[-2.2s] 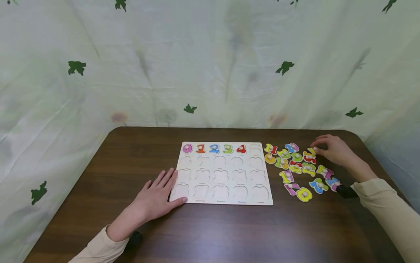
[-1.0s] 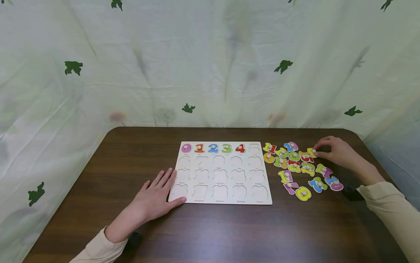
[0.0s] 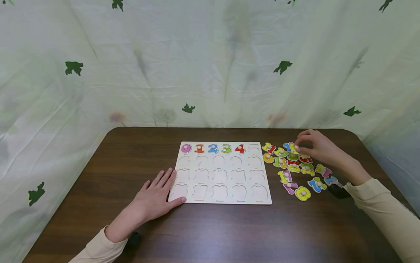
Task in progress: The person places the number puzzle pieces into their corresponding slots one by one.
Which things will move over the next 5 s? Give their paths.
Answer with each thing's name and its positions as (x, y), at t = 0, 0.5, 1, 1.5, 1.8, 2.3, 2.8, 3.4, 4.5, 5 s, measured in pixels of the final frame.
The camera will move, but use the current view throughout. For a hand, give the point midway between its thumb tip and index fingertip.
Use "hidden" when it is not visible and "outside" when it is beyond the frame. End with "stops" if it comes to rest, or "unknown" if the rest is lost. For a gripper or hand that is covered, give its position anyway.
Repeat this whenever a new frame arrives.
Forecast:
yellow number 5 puzzle piece: (294, 148) (270, 148) (255, 149) stops
orange number 6 puzzle piece: (268, 158) (268, 158) (268, 158) (268, 158) (268, 158) (268, 159) (267, 156) (244, 156) (192, 159) (183, 162)
right hand: (290, 149) (266, 149) (251, 149) (248, 149) (258, 150) (262, 159) (261, 157) (238, 157) (187, 158) (177, 161)

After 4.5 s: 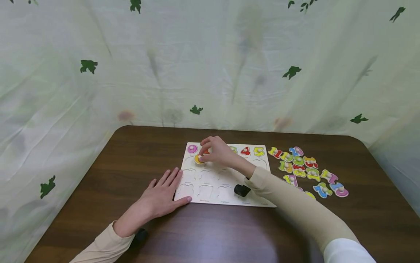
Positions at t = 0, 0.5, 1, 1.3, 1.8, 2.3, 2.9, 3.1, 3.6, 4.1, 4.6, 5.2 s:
orange number 6 puzzle piece: (199, 159) (190, 162) stops
right hand: (193, 158) (183, 161) (183, 161) (183, 161) (196, 153) (232, 154) (267, 160) (276, 158) (303, 153) (316, 155) (326, 170) (316, 180)

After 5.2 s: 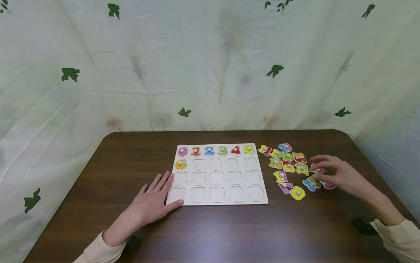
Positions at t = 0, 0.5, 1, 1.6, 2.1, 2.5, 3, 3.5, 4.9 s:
pink number 7 puzzle piece: (285, 188) (285, 188) (285, 188) (285, 190) (287, 191) (284, 189) (281, 184) (275, 179) (200, 162)
right hand: (304, 174) (282, 185) (277, 187) (276, 189) (279, 191) (278, 188) (277, 185) (270, 179) (197, 161)

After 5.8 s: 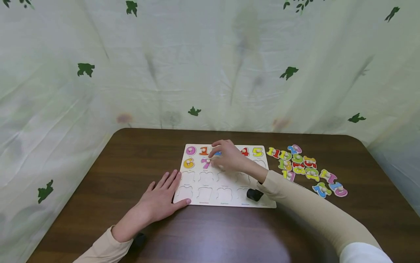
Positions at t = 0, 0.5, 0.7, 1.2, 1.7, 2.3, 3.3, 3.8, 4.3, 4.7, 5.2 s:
yellow number 8 puzzle piece: (311, 201) (311, 201) (311, 201) (311, 201) (311, 201) (308, 198) (252, 167) (227, 163) (223, 164) stops
right hand: (205, 161) (225, 158) (239, 160) (274, 175) (298, 195) (302, 199) (246, 169) (222, 163) (218, 163) (236, 158) (273, 154)

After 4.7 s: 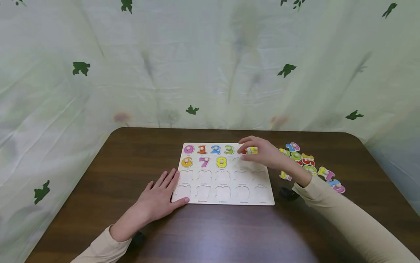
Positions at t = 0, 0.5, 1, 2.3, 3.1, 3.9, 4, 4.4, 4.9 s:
green number 9 puzzle piece: (295, 156) (295, 156) (295, 156) (294, 154) (254, 161) (238, 162) stops
right hand: (234, 156) (271, 152) (302, 154) (288, 153) (250, 161) (234, 162) (237, 159) (264, 151) (292, 158)

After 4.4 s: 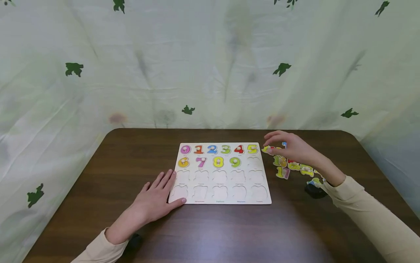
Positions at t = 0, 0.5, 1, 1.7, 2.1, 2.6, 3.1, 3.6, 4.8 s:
blue and pink number 10 puzzle piece: (332, 184) (332, 184) (332, 184) (331, 183) (322, 177) (288, 167) (257, 162) (253, 162) (253, 162)
right hand: (260, 150) (288, 157) (314, 171) (324, 183) (316, 179) (282, 168) (253, 162) (248, 163) (289, 155)

